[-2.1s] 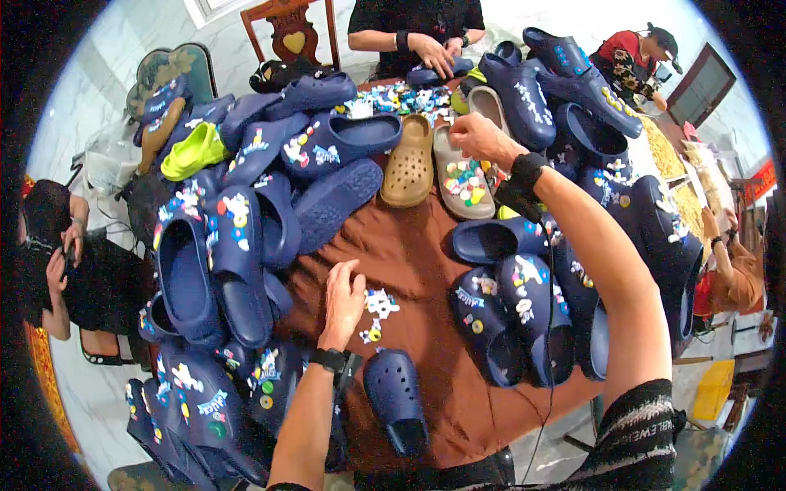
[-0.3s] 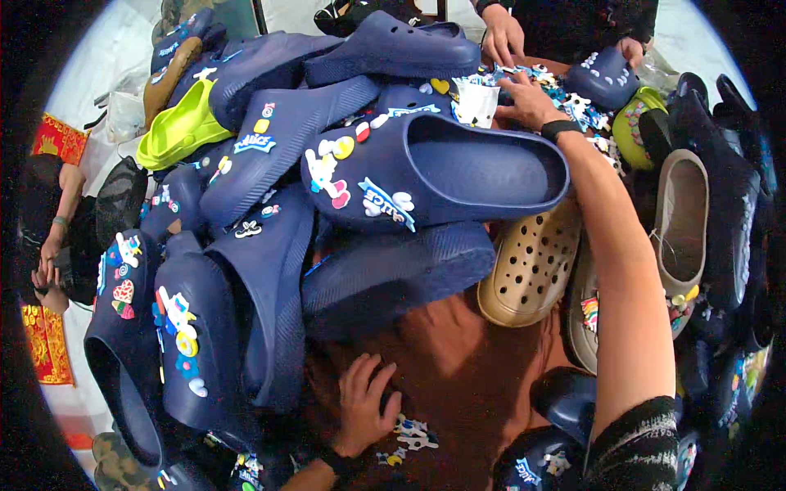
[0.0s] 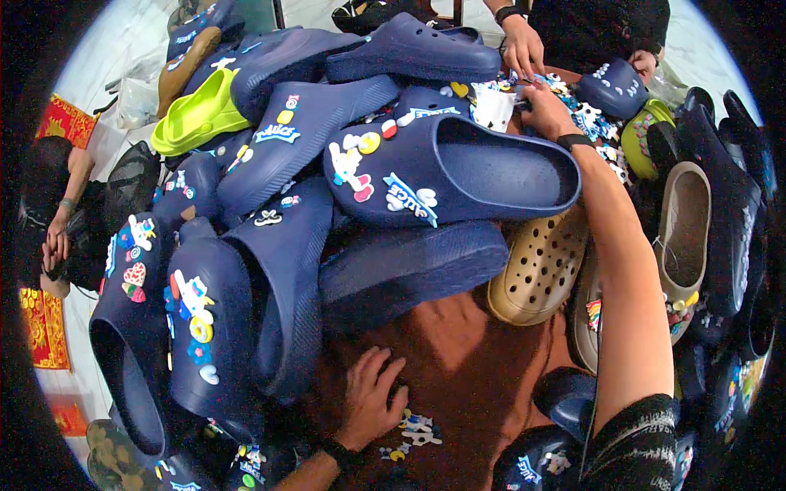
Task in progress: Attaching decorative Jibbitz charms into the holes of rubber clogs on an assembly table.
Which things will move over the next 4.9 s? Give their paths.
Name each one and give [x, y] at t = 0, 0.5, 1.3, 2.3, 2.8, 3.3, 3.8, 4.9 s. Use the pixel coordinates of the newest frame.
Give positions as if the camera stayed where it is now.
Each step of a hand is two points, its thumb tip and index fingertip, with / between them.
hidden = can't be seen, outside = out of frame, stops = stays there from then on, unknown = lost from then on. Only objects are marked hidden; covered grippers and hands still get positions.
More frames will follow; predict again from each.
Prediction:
handful of colorful charms: [536, 90] [579, 108] [418, 424] stops
white rabbit charm: hidden hidden hidden hidden hidden hidden [444, 430] [446, 481]
left hand: [403, 391]/[400, 361] [406, 386]/[405, 358] [380, 394]/[387, 379] outside/[375, 476] outside/[370, 481] outside outside outside
right hand: [526, 114]/[519, 92] [576, 98]/[570, 98] [455, 450]/[458, 427] [465, 481]/[470, 474] [444, 481]/[447, 469] [456, 472]/[453, 465] [457, 431]/[456, 419] [456, 484]/[452, 473]

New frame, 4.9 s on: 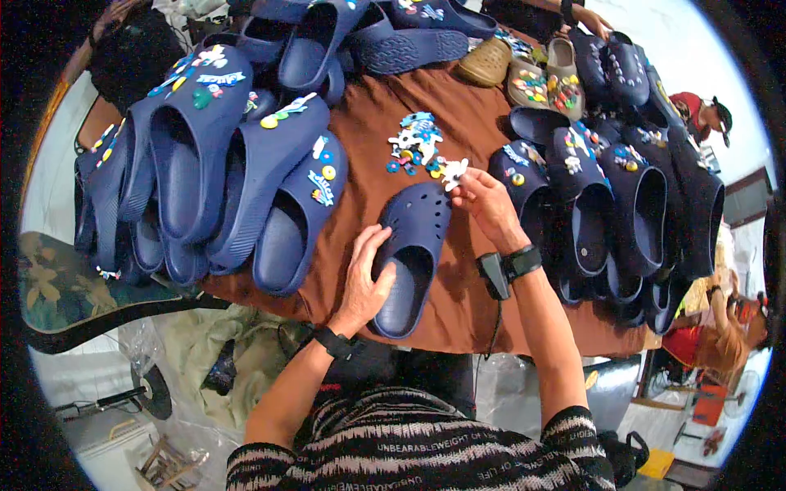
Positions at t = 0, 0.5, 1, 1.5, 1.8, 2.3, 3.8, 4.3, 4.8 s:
navy blue clog: [410, 257] [415, 271] [415, 270] [417, 270] [417, 270] [418, 271] hidden [421, 270] [421, 272]
white rabbit charm: [454, 173] [446, 206] [428, 212] [430, 212] [429, 213] [428, 212] [435, 211] stops
left hand: [389, 267]/[387, 231] [407, 286]/[397, 247] [412, 279]/[400, 243] [413, 279]/[402, 242] unknown
right hand: [463, 176]/[456, 176] [454, 220]/[456, 207] [444, 228]/[437, 214] [451, 228]/[439, 211] [450, 220]/[440, 209] [455, 229]/[438, 213] [449, 203]/[455, 198] [442, 148]/[444, 145] [423, 125]/[420, 112]

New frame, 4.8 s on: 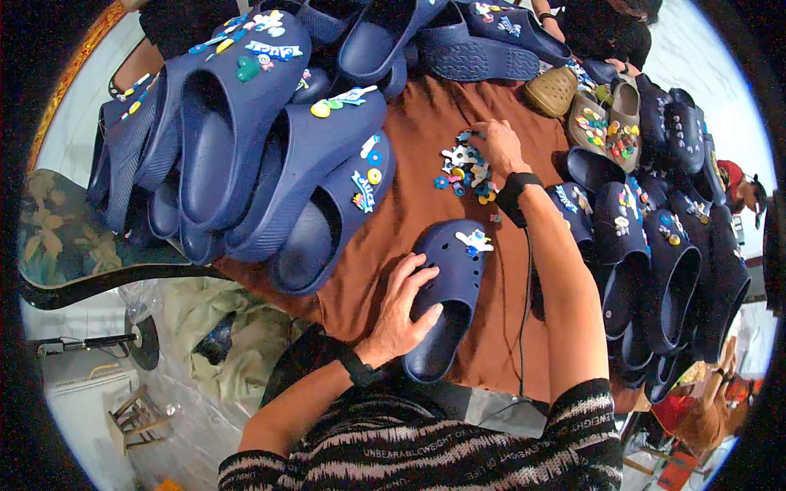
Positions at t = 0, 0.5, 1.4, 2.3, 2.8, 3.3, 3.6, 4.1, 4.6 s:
white rabbit charm: [474, 242] [474, 242] [474, 242] [474, 242] [474, 242] [473, 242] [468, 236] [452, 207] [435, 202]
blue Alice banner charm: [468, 136] [512, 187] [496, 248] [470, 251] [468, 269] [468, 268] [465, 267] [467, 266] [473, 255]
left hand: [438, 310]/[433, 271] [437, 308]/[434, 266] [473, 228]/[476, 217] [444, 255]/[446, 232] [458, 243]/[467, 223] [465, 233]/[471, 206] [467, 240]/[473, 219] [458, 205]/[445, 201] [425, 199]/[427, 195]
right hand: [474, 140]/[473, 126] [516, 193]/[511, 197] [497, 256]/[491, 252] [485, 252]/[480, 250] [477, 268]/[474, 269] [476, 269]/[473, 270] [476, 269]/[472, 269] [477, 268]/[472, 270] [482, 258]/[478, 261]

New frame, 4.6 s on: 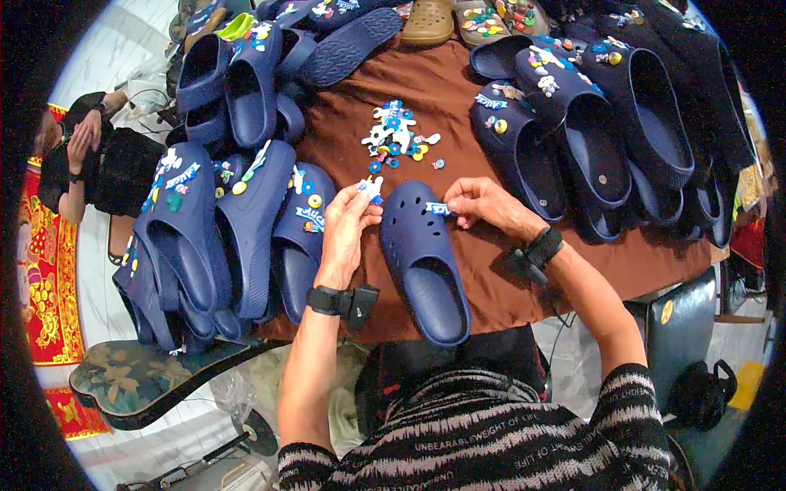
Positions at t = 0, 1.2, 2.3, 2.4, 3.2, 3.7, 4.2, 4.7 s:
white rabbit charm: [371, 189] [386, 202] [394, 188] [397, 181] [404, 202] [403, 204] [404, 202] [418, 196]
blue Alice banner charm: [438, 209] [421, 219] [427, 214] stops
left hand: [366, 191]/[371, 186] [378, 205]/[382, 197] [381, 184]/[380, 174] [377, 186]/[381, 177] [436, 259]/[407, 233] stops
right hand: [447, 207]/[447, 211] [429, 217]/[440, 208] [406, 191]/[404, 186] [407, 186]/[412, 185] [420, 201]/[420, 198] [422, 204]/[415, 199] [419, 200]/[410, 196] [432, 173]/[423, 172]

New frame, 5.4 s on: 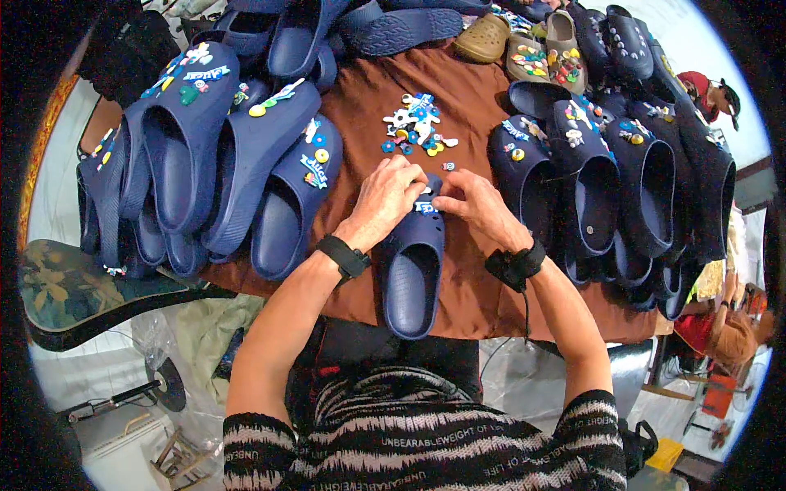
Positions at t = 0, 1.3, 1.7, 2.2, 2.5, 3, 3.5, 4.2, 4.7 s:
small pink and blue charm: [448, 167] [448, 167] [444, 162] [435, 190] [428, 190] [421, 192] [431, 190] stops
left hand: [422, 184]/[419, 182] [414, 191]/[410, 182] [422, 200]/[426, 186] stops
right hand: [434, 205]/[446, 196] [435, 197]/[436, 195] [443, 165]/[442, 157] [439, 193]/[440, 195] [432, 194]/[435, 189] [426, 199]/[441, 193] [431, 188]/[439, 192] [426, 194]/[441, 188] [432, 195]/[436, 188]

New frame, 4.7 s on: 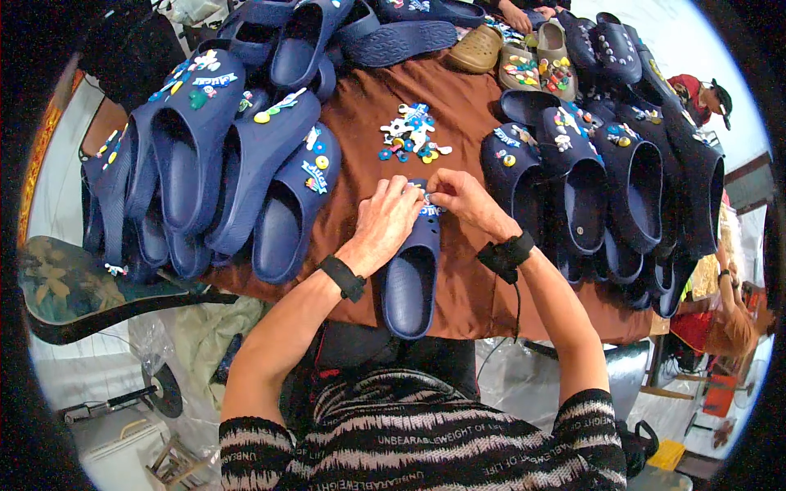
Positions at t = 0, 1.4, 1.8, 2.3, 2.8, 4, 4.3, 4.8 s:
small white charm: hidden [444, 150] [444, 150] [444, 150] [444, 150] [453, 215] [434, 219] [429, 220]
left hand: [420, 204]/[416, 198] [418, 203]/[415, 195] [418, 202]/[414, 194] [418, 202]/[417, 195] [414, 202]/[416, 192] [408, 265]/[391, 226] stops
right hand: [428, 200]/[432, 193] [426, 201]/[436, 188] [440, 205]/[438, 199] [440, 188]/[445, 190] [426, 192]/[437, 188] [455, 216]/[450, 221] [435, 224]/[441, 220] [432, 225]/[438, 221]

